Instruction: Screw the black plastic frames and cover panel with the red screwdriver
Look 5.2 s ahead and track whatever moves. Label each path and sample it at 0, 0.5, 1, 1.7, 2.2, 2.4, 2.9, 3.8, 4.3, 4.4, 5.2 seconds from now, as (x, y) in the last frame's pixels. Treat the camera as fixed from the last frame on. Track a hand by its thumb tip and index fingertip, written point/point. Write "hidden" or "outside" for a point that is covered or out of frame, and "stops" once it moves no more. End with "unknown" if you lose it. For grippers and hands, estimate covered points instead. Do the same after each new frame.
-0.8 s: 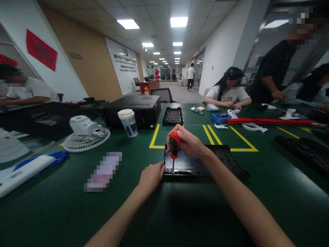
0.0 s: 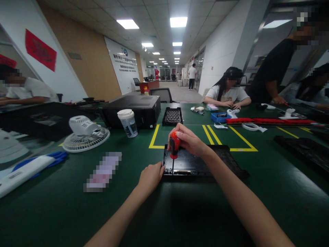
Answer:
right hand: (176, 134)/(176, 136) (175, 134)/(177, 137) (174, 134)/(178, 137) (173, 135)/(180, 137) (171, 135)/(182, 137) (170, 135)/(182, 137) (170, 135)/(183, 138) (170, 134)/(183, 138) (171, 133)/(182, 134) (171, 133)/(180, 132) (173, 133)/(167, 132)

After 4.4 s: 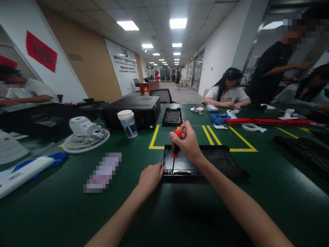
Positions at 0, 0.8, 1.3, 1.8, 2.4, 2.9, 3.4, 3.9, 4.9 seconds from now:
right hand: (170, 134)/(180, 133) (173, 134)/(167, 133) (177, 133)/(176, 137) (179, 131)/(171, 139) (178, 131)/(171, 137) (177, 131)/(171, 137) (175, 133)/(173, 137) (174, 134)/(175, 138) (169, 137)/(175, 139)

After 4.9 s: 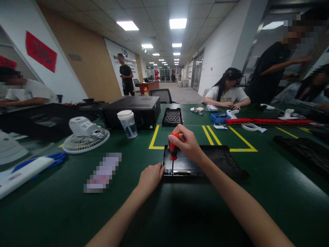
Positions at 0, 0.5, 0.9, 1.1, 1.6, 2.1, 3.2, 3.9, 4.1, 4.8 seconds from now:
right hand: (169, 137)/(175, 139) (170, 135)/(179, 138) (168, 136)/(179, 141) (168, 136)/(179, 142) (168, 135)/(180, 141) (170, 134)/(181, 140) (170, 138)/(165, 135) (179, 132)/(173, 142) (177, 132)/(171, 141) (177, 132)/(170, 139)

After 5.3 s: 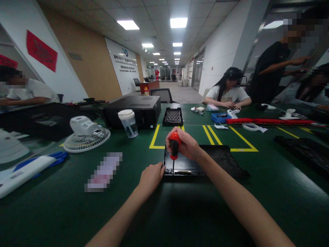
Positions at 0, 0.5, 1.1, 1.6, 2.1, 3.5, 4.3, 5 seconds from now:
right hand: (178, 132)/(172, 138) (178, 135)/(174, 138) (176, 137)/(178, 138) (174, 137)/(178, 138) (170, 140)/(177, 140) (170, 135)/(183, 139) (169, 134)/(182, 141) (170, 134)/(180, 134)

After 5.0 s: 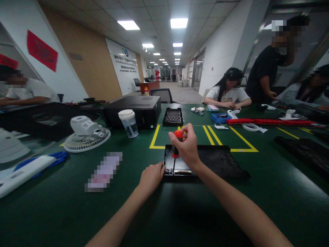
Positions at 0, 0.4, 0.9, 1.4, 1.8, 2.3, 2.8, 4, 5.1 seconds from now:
right hand: (170, 134)/(181, 134) (170, 135)/(165, 132) (168, 141)/(170, 140) (181, 128)/(173, 140) (180, 128)/(171, 141) (179, 130)/(170, 141) (178, 134)/(169, 141) (176, 136)/(174, 138) (174, 136)/(177, 138)

